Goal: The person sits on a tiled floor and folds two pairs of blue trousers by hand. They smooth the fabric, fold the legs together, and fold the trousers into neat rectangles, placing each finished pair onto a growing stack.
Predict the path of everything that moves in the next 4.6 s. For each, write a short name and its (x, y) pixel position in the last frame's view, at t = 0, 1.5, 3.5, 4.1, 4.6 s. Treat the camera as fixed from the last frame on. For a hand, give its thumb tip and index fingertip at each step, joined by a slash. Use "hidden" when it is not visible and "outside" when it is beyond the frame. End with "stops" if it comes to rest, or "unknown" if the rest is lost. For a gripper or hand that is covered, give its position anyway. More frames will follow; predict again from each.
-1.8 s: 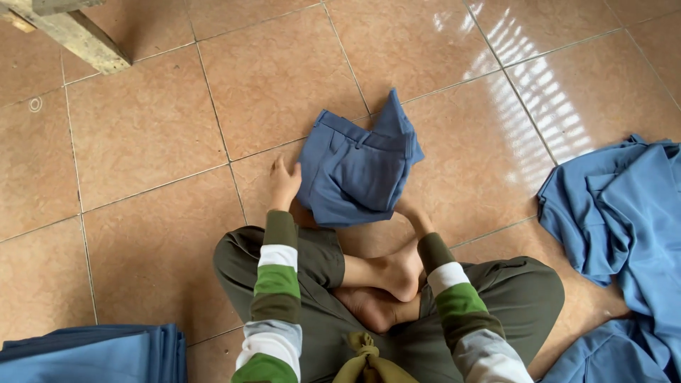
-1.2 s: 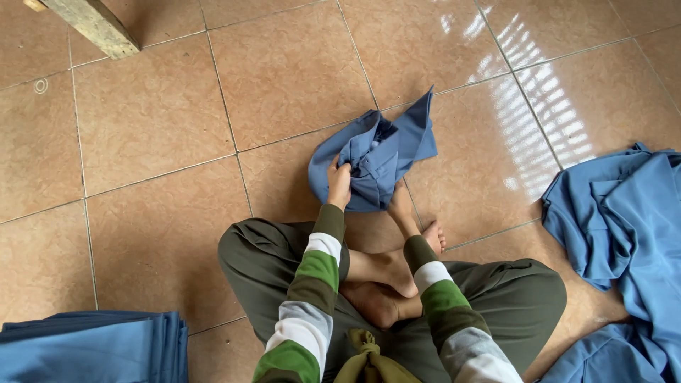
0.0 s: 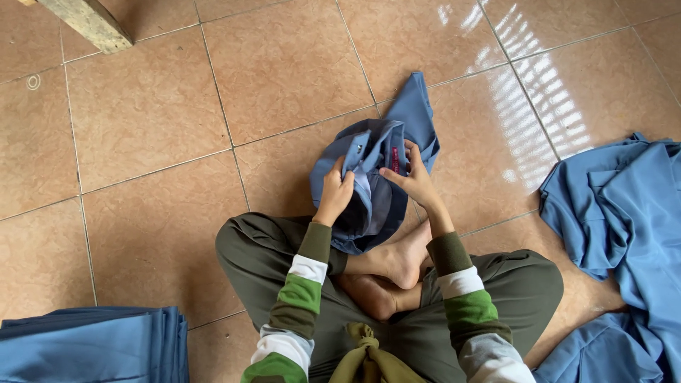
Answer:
blue trousers: (375, 170) (361, 188) outside (375, 134) (337, 132)
left hand: (355, 174)/(355, 156) (351, 150)/(364, 100) (99, 5)/outside (341, 186)/(325, 146) (307, 177)/(282, 151)
right hand: (386, 166)/(398, 141) (388, 156)/(375, 99) (568, 9)/outside (415, 174)/(413, 170) (402, 170)/(401, 165)

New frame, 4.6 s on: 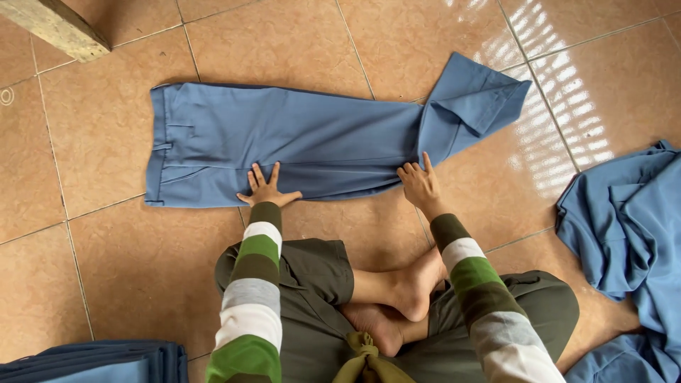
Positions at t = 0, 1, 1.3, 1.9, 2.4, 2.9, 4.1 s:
blue trousers: (335, 144) (280, 143) (277, 141) (273, 144) (290, 153) (297, 147) (297, 147)
left hand: (304, 193)/(276, 165) (312, 182)/(288, 159) (313, 183)/(289, 160) (312, 181)/(288, 160) (310, 181)/(285, 160) (320, 171)/(295, 151) (334, 177)/(313, 155)
right hand: (406, 181)/(404, 176) (382, 133)/(372, 111) (386, 105)/(372, 85) (427, 102)/(426, 94) (429, 194)/(433, 175) (405, 170)/(420, 141) (367, 158)/(370, 136)

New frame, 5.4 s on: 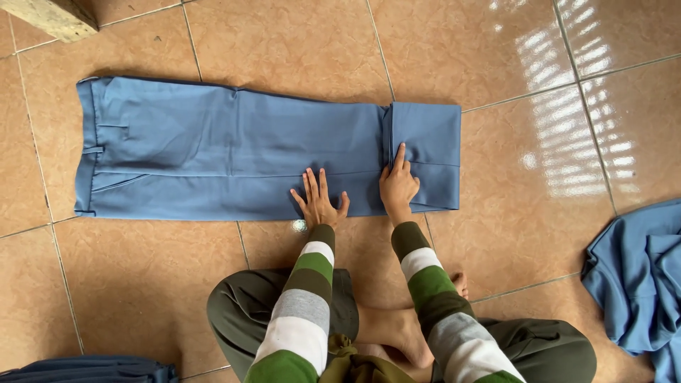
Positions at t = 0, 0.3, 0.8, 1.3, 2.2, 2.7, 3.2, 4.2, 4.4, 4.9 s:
blue trousers: (271, 156) (306, 154) (356, 152) (328, 151) (327, 150) (327, 150) (333, 149) (297, 146) (310, 145) (416, 186)
left hand: (344, 194)/(322, 168) (341, 192)/(321, 169) (341, 192)/(326, 171) (342, 194)/(327, 172) (339, 187)/(339, 172) (338, 188)/(340, 174) (339, 189)/(339, 173) (339, 190)/(337, 173) (350, 199)/(351, 181) (334, 205)/(324, 185)
right hand: (389, 168)/(404, 145) (430, 164)/(440, 141) (484, 160)/(498, 144) (343, 172)/(359, 147) (453, 169)/(470, 149) (361, 165)/(364, 140) (472, 136)/(496, 129) (354, 170)/(364, 146) (368, 179)/(380, 154) (478, 200)/(490, 179)

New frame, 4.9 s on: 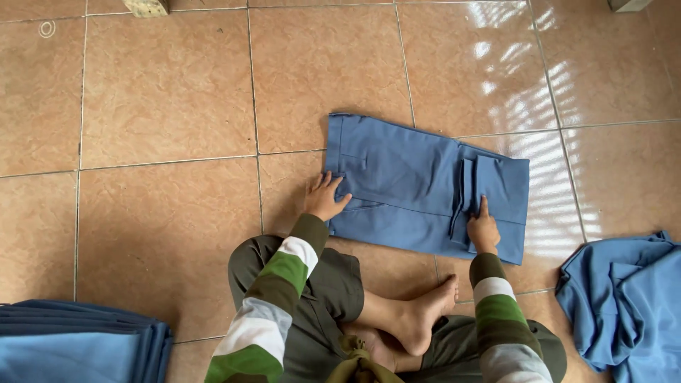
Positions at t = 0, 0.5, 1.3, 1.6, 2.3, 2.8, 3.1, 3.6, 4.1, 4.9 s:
blue trousers: (424, 189) (399, 179) (390, 174) (388, 176) (383, 179) (383, 179) (385, 179) (501, 179) (403, 179) (400, 176)
left hand: (350, 195)/(341, 178) (342, 169)/(343, 166) (347, 174)/(332, 151) (360, 179)/(349, 156) (357, 186)/(338, 156) (368, 192)/(361, 166) (368, 193)/(362, 168) (337, 168)/(332, 160) (351, 178)/(346, 156) (364, 184)/(341, 159)
right hand: (474, 213)/(485, 196) (378, 171)/(387, 157) (389, 215)/(397, 179) (361, 198)/(397, 188) (425, 189)/(448, 182) (404, 187)/(419, 170) (426, 202)/(443, 196) (513, 177)/(520, 161) (346, 208)/(353, 183) (440, 190)/(463, 183)

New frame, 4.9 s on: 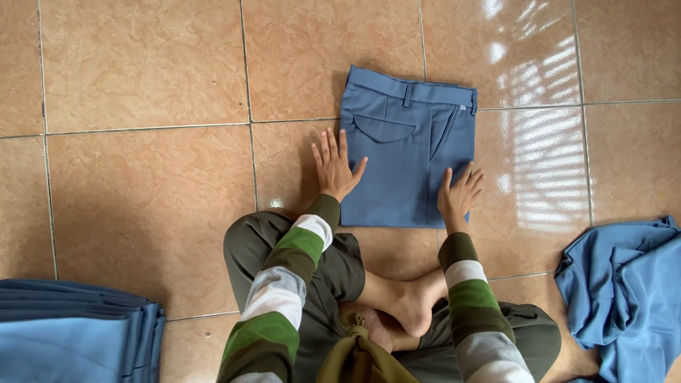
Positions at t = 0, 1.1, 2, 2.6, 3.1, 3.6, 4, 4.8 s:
blue trousers: (406, 152) (402, 156) (126, 177) outside outside stops
left hand: (366, 159)/(343, 130) (368, 159)/(347, 155) (49, 247)/(56, 222) outside outside outside outside outside
right hand: (447, 169)/(472, 162) (427, 166)/(447, 164) (181, 159)/(207, 124) outside (22, 363)/outside outside outside (28, 341)/(33, 299)

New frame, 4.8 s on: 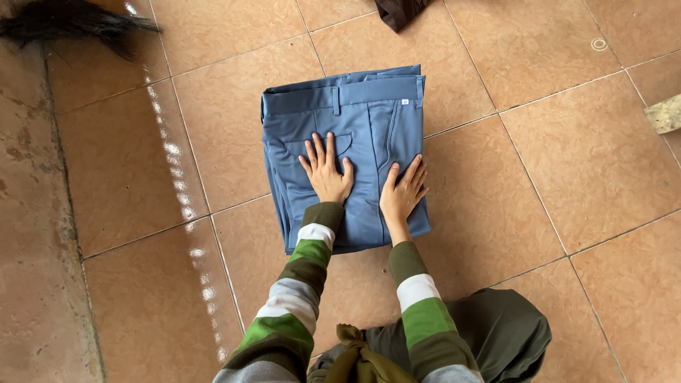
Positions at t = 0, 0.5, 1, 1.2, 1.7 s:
left hand: (347, 160)/(329, 133) (340, 159)/(322, 135) (339, 154)/(305, 135) (341, 152)/(308, 133) (542, 233)/(540, 190)
right hand: (396, 164)/(419, 156) (338, 167)/(351, 139) (371, 165)/(396, 142) (385, 180)/(410, 159) (534, 252)/(567, 228)

